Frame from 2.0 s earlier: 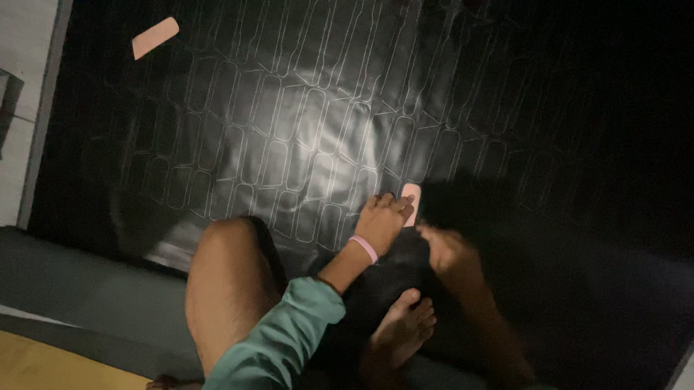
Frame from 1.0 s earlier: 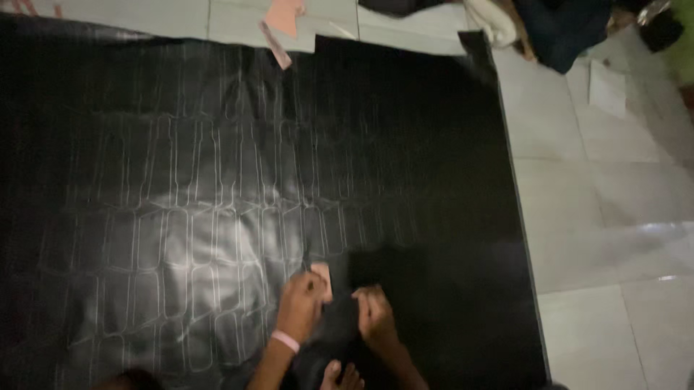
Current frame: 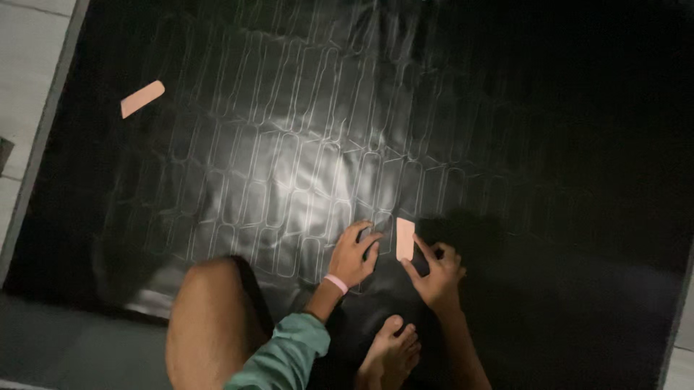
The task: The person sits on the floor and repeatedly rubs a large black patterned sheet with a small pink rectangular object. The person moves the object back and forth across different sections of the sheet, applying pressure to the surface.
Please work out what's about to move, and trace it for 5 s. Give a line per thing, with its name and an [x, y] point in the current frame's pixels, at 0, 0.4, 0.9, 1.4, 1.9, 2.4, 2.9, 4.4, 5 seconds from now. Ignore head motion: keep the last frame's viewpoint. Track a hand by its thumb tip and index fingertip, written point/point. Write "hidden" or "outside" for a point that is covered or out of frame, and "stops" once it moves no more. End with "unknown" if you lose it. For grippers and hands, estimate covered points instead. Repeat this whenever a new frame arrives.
short pink pattern template: [404, 239] [402, 240] [403, 237] [408, 235] [410, 235] [407, 234] [405, 235] [424, 241] [425, 241]
thin marking pen: hidden hidden hidden hidden hidden [416, 219] [411, 263] hidden hidden
left hand: [376, 245]/[380, 235] [380, 251]/[392, 238] [380, 250]/[394, 236] [417, 255]/[414, 238] [411, 260]/[420, 251] [420, 255]/[417, 243] [396, 247]/[406, 237] [395, 250]/[414, 237] [412, 257]/[415, 240]
right hand: [403, 264]/[415, 238] [398, 262]/[413, 237] [399, 263]/[414, 237] [446, 242]/[451, 227] [415, 256]/[407, 249] [434, 230]/[422, 219] [428, 276]/[419, 269] [424, 265]/[436, 243] [424, 266]/[436, 243]

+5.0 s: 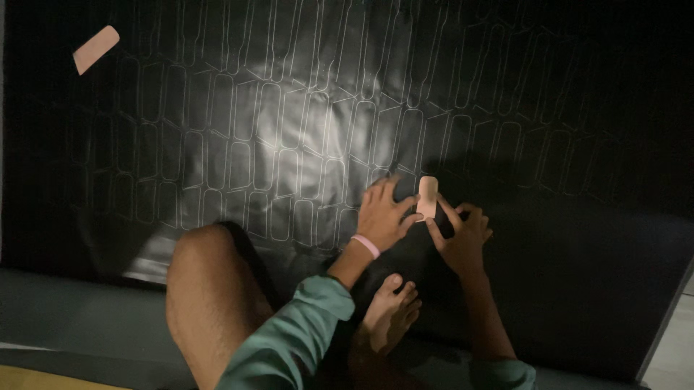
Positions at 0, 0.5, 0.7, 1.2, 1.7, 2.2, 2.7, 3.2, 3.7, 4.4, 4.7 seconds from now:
short pink pattern template: [427, 199] [431, 200] [429, 199] [429, 195] [429, 199] [424, 198] [450, 198] stops
thin marking pen: hidden hidden [424, 217] [446, 184] [429, 225] hidden hidden hidden hidden [441, 216] [448, 212]
left hand: [414, 217]/[416, 199] [433, 226]/[441, 215] [429, 227]/[438, 219] [439, 219]/[436, 209] [417, 209]/[427, 198] [414, 204]/[421, 192] [447, 237]/[446, 221] [422, 212]/[435, 193] [426, 211]/[433, 195] [457, 247]/[458, 232] [454, 231]/[460, 217]
right hand: [428, 225]/[440, 200] [443, 221]/[435, 211] [437, 226]/[427, 219] [467, 201]/[457, 190] [448, 244]/[436, 235] [459, 236]/[445, 227] [454, 227]/[468, 205] [440, 222]/[457, 198] [439, 223]/[455, 198] [461, 224]/[447, 221] [455, 205]/[451, 197]

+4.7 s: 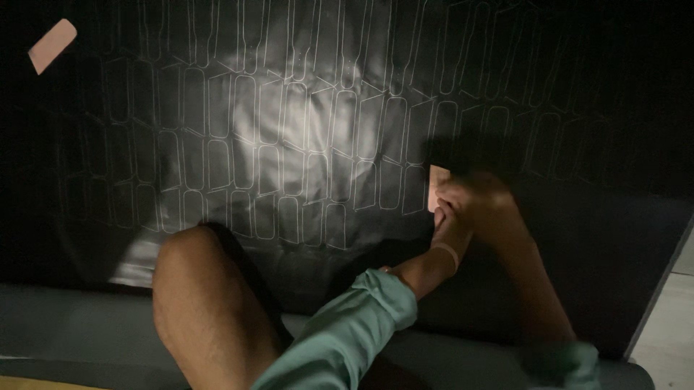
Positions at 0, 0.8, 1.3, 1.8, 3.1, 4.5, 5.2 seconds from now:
short pink pattern template: [437, 187] [442, 182] [443, 187] [442, 188] [423, 201] [419, 208] [417, 206]
thin marking pen: [440, 203] [457, 189] [453, 201] [449, 213] hidden hidden hidden
left hand: [446, 222]/[452, 207] [438, 201]/[442, 189] [430, 200]/[440, 189] [429, 200]/[435, 193] [356, 286]/[361, 262] [384, 222]/[405, 205] [390, 220]/[405, 203]
right hand: [448, 197]/[443, 188] [480, 207]/[466, 192] [477, 207]/[468, 196] [467, 229]/[455, 214] [447, 272]/[463, 253] [419, 233]/[432, 204] [418, 231]/[431, 202]

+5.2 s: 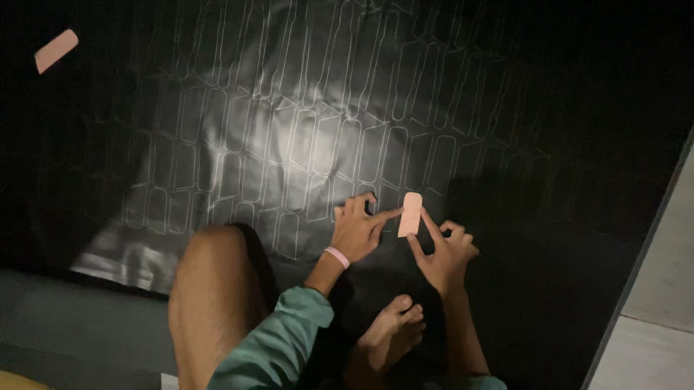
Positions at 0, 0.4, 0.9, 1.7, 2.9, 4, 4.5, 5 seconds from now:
short pink pattern template: [410, 214] [412, 216] [411, 218] [416, 209] [409, 217] [430, 225] stops
thin marking pen: hidden hidden [404, 233] [421, 199] [429, 238] hidden hidden hidden
left hand: [386, 224]/[400, 210] [406, 233]/[406, 213] [405, 234]/[417, 218] [420, 236]/[417, 226] [398, 228]/[407, 214] [411, 233]/[411, 219] [403, 232]/[417, 218] [400, 234]/[419, 221]
right hand: [409, 239]/[423, 214] [412, 241]/[426, 215] [422, 237]/[409, 230] [442, 216]/[430, 202] [449, 254]/[436, 244] [431, 249]/[447, 228] [428, 243]/[442, 222] [427, 242]/[443, 221]

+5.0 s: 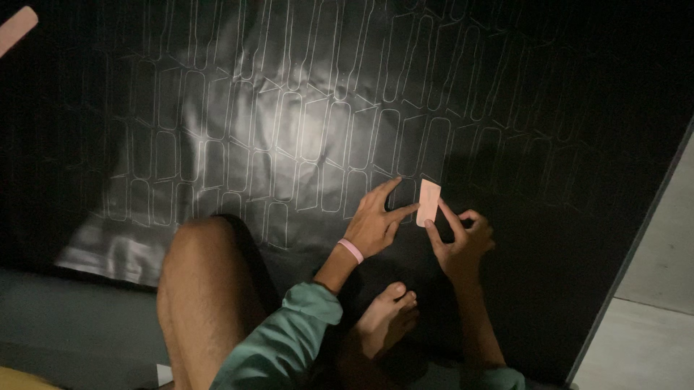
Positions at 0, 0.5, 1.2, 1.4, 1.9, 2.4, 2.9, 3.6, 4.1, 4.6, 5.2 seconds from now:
short pink pattern template: [428, 204] [427, 204] [429, 203] [427, 205] [426, 205] [431, 204] [427, 206] [432, 204] [450, 223] [445, 212] [446, 212]
thin marking pen: hidden hidden hidden [422, 225] [426, 183] [449, 194] [425, 230] [452, 228] hidden hidden hidden
left hand: [399, 220]/[417, 206] [398, 221]/[416, 206] [428, 231]/[439, 220] [425, 224]/[434, 213] [433, 231]/[438, 213] [423, 217]/[430, 205] [418, 217]/[424, 207] [425, 216]/[435, 204] [428, 234]/[427, 224] [417, 225]/[435, 207] [417, 225]/[435, 208]
right hand: [427, 226]/[442, 204] [427, 227]/[440, 205] [455, 222]/[451, 212] [437, 234]/[429, 228] [449, 198]/[436, 187] [470, 213]/[457, 203] [450, 249]/[436, 240] [472, 253]/[460, 239] [448, 250]/[464, 221] [442, 238]/[459, 212] [444, 240]/[461, 211]

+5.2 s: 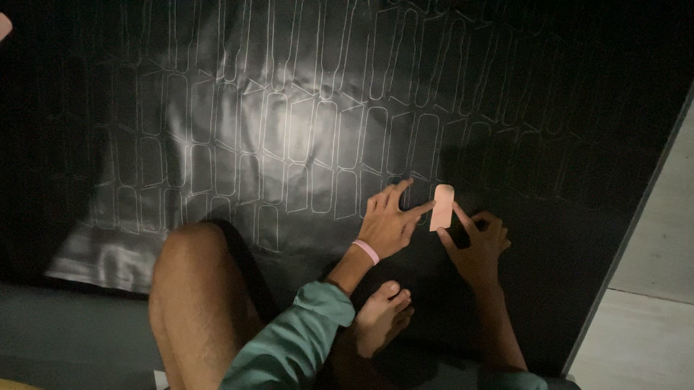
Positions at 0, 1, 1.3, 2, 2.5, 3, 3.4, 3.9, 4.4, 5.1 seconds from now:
short pink pattern template: [442, 208] [442, 206] [442, 204] [444, 202] [441, 203] [461, 194] [463, 204] [461, 203] stops
thin marking pen: hidden hidden [435, 225] [459, 214] [441, 233] hidden hidden hidden hidden hidden
left hand: [414, 221]/[431, 204] [439, 237]/[450, 226] [456, 252]/[463, 238] [435, 221]/[438, 216] [429, 216]/[429, 214] [457, 213]/[459, 210] [442, 220]/[449, 195] [441, 219]/[451, 196] [441, 218]/[452, 195] [467, 225]/[465, 205]
right hand: [441, 235]/[457, 207] [463, 223]/[461, 211] [453, 236]/[439, 228] [472, 233]/[463, 228] [463, 252]/[448, 240] [508, 241]/[495, 237] [466, 230]/[480, 206] [460, 231]/[472, 207] [460, 230]/[473, 206] [506, 210]/[517, 197]

